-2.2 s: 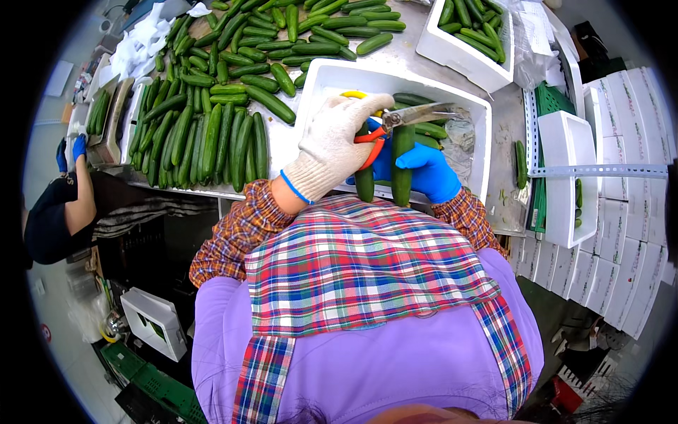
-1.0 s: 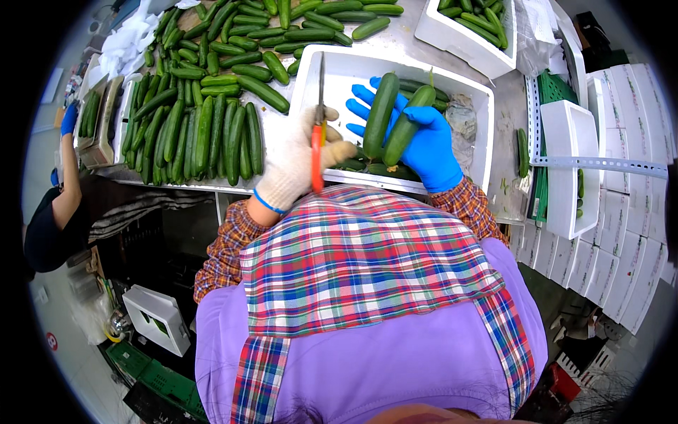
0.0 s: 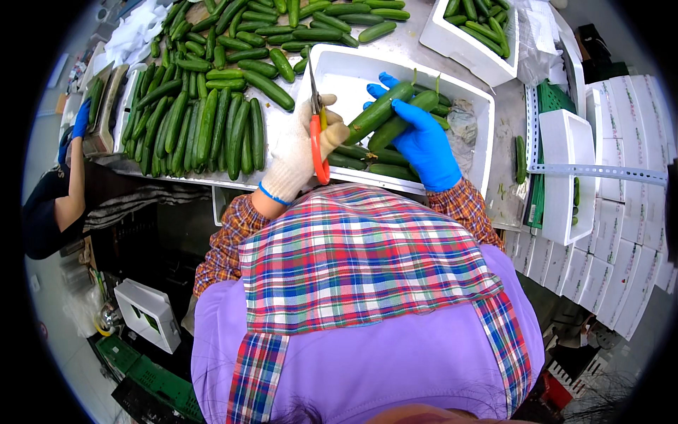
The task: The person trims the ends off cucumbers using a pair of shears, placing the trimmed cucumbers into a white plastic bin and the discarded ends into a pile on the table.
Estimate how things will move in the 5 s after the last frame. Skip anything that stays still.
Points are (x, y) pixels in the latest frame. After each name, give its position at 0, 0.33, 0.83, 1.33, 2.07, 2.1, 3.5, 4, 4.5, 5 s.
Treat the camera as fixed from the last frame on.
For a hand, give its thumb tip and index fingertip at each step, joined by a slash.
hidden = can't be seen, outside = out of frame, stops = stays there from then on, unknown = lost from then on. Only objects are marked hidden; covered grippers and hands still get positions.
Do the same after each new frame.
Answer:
orange and yellow shears: (317, 122) (317, 103) (373, 101) (326, 114) (325, 114) (327, 114) (324, 99) (342, 112) (355, 132) (355, 136)
green cucumber: (376, 113) (380, 120) (388, 108) (396, 113) (402, 90) (400, 88) (391, 104) (400, 100) (408, 102) (404, 106)
green cucumber: (404, 120) (405, 127) (400, 129) (419, 126) (410, 113) (408, 113) (400, 128) (414, 118) (424, 120) (421, 124)
left hand: (348, 126)/(334, 103) (338, 118)/(331, 94) (379, 122)/(373, 80) (347, 135)/(342, 105) (351, 120)/(347, 106) (353, 119)/(349, 106) (357, 120)/(346, 82) (359, 129)/(353, 98) (340, 139)/(360, 108) (338, 146)/(359, 115)
right hand: (400, 103)/(383, 81) (404, 109)/(385, 87) (388, 126)/(378, 101) (425, 107)/(405, 85) (432, 93)/(410, 72) (431, 93)/(411, 71) (416, 105)/(389, 90) (425, 95)/(391, 81) (439, 105)/(399, 90) (434, 108)/(394, 95)

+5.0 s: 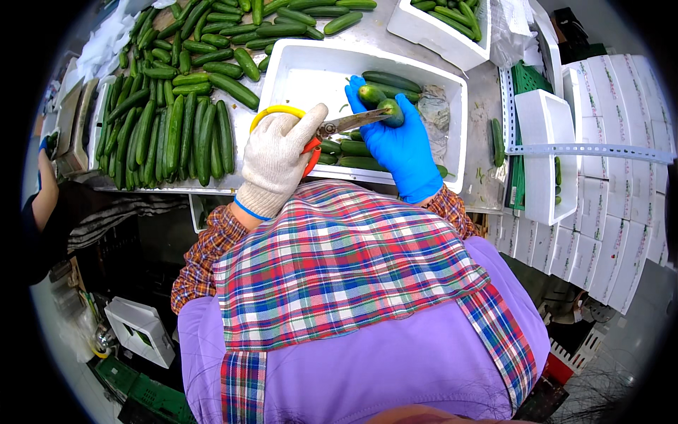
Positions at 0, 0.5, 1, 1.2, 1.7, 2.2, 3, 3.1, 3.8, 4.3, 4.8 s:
orange and yellow shears: (321, 130) (321, 129) (310, 121) (311, 124) (291, 117) (304, 123) (318, 126) (311, 120) (293, 114) (300, 112) (290, 109)
green cucumber: (372, 95) (375, 93) (380, 98) (378, 98) (383, 99) (361, 98) (329, 117) (329, 111) (327, 141) (340, 140) (354, 123)
green cucumber: (390, 112) (395, 110) (398, 112) (397, 113) (393, 121) (400, 130) (345, 125) (340, 127) (351, 133) (359, 134) (377, 124)
left hand: (304, 142)/(323, 108) (305, 140)/(323, 106) (296, 136)/(310, 98) (298, 139)/(311, 102) (304, 137)/(293, 100) (325, 149)/(315, 105) (343, 163)/(321, 103) (345, 152)/(320, 103) (314, 131)/(309, 106) (322, 134)/(314, 100) (308, 129)/(301, 101)
right hand: (403, 95)/(360, 85) (410, 93)/(367, 79) (407, 94)/(367, 81) (374, 97)/(364, 84) (412, 94)/(377, 75) (419, 113)/(351, 74) (368, 88)/(330, 89) (365, 88)/(329, 89) (351, 118)/(328, 112) (363, 123)/(330, 115) (389, 96)/(345, 91)

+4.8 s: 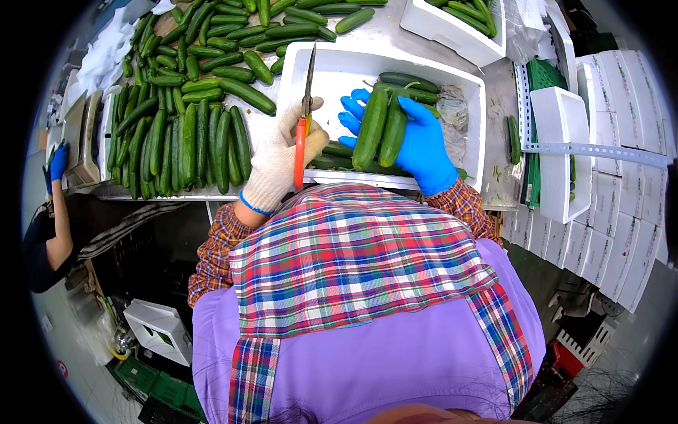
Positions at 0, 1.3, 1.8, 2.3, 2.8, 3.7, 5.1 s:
orange and yellow shears: (305, 114) (352, 150) (328, 134) (339, 143) (331, 146) (330, 151) (315, 124)
green cucumber: (371, 127) (404, 110) (407, 120) (403, 123) (401, 125) (398, 131) (342, 28)
green cucumber: (394, 128) (424, 124) (428, 132) (425, 130) (421, 133) (418, 138) (363, 29)
left hand: (324, 136)/(315, 106) (332, 164)/(355, 126) (328, 159)/(328, 114) (329, 165)/(338, 126) (320, 170)/(327, 135) (316, 173)/(329, 134) (331, 138)/(323, 109)
right hand: (406, 100)/(360, 94) (436, 106)/(396, 94) (441, 103)/(409, 84) (403, 143)/(398, 111) (403, 146)/(394, 106) (402, 154)/(387, 113) (390, 8)/(355, 6)

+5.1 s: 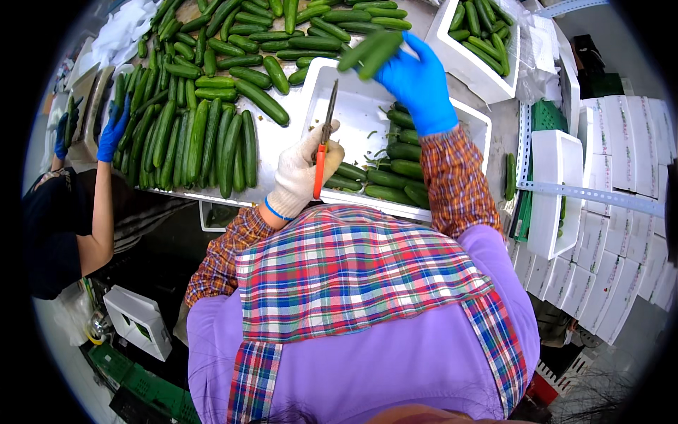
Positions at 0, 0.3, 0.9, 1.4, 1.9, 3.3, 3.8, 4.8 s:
orange and yellow shears: (324, 140) (325, 138) (299, 131) (293, 127) (342, 132) (323, 133) (317, 131) (359, 125)
green cucumber: (351, 171) (351, 171) (341, 170) (366, 132) (390, 133) (397, 135) (407, 148) (381, 160)
left hand: (338, 156)/(333, 126) (337, 155)/(332, 126) (317, 139)/(311, 113) (317, 135)/(305, 110) (368, 152)/(352, 119) (335, 147)/(331, 112) (343, 157)/(330, 112) (388, 150)/(354, 98)
right hand: (410, 38)/(377, 31) (438, 61)/(410, 46) (325, 160)/(325, 149) (370, 125)/(364, 115) (402, 126)/(384, 111) (412, 121)/(374, 116) (412, 136)/(398, 120) (373, 165)/(370, 140)

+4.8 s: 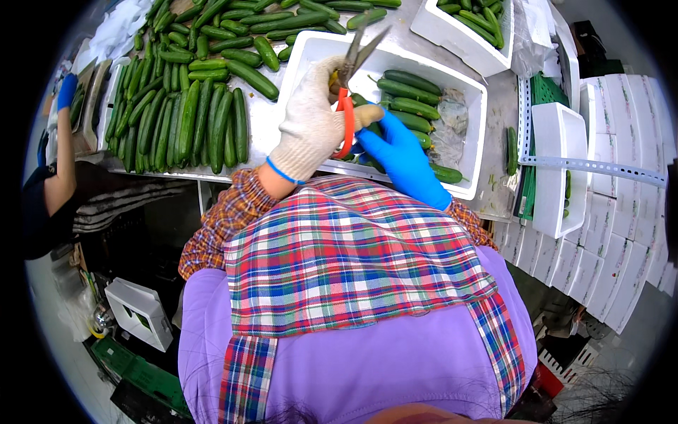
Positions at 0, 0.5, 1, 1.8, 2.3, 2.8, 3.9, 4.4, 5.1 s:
orange and yellow shears: (345, 90) (311, 88) (331, 106) (327, 122) (327, 114) (324, 121) (281, 95) (305, 97) (305, 111)
green cucumber: (368, 122) (403, 123) (405, 126) (404, 124) (428, 125) (363, 43) hidden hidden hidden
dark green cucumber: (331, 150) (331, 150) (331, 150) (331, 150) (331, 150) (331, 150) (364, 99) (392, 96) (360, 102)
left hand: (377, 115)/(339, 65) (325, 103)/(316, 75) (341, 127)/(338, 96) (319, 143)/(326, 110) (329, 131)/(335, 109) (335, 136)/(336, 107) (297, 95)/(300, 76) (321, 113)/(319, 85) (333, 137)/(322, 105)
right hand: (361, 130)/(360, 109) (420, 107)/(382, 98) (422, 106)/(378, 109) (408, 125)/(400, 104) (443, 104)/(405, 103) (382, 24)/(355, 29) (370, 114)/(370, 94) (420, 95)/(382, 77) (382, 100)/(355, 80)

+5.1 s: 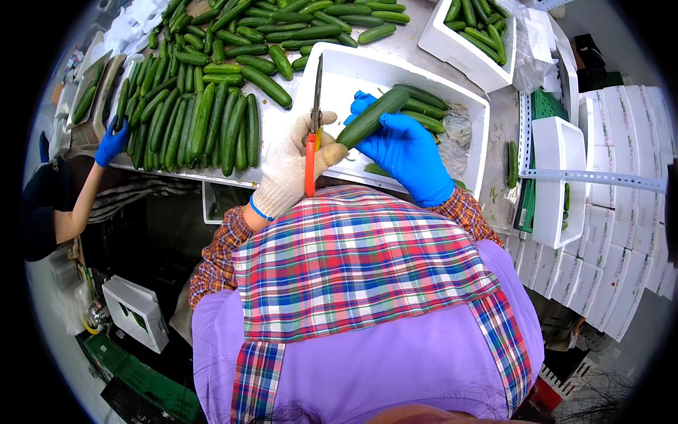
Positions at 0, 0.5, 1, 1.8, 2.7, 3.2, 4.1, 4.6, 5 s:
orange and yellow shears: (315, 125) (322, 120) (291, 150) (255, 251) (194, 207) (323, 105) stops
dark green cucumber: (372, 118) (369, 130) (321, 132) hidden hidden hidden hidden hidden hidden
left hand: (341, 151)/(331, 120) (343, 137)/(337, 117) (319, 171)/(300, 132) (247, 241)/(251, 243) (204, 196)/(195, 186) (340, 120)/(337, 100) (343, 124)/(338, 104) (343, 124)/(336, 104) (341, 125)/(333, 103)
right hand: (388, 117)/(363, 98) (385, 123)/(348, 113) (348, 130)/(324, 111) (369, 119)/(346, 115) (399, 130)/(395, 114) (396, 146)/(395, 132) (400, 188)/(395, 171) (407, 195)/(400, 177) (418, 193)/(400, 170)

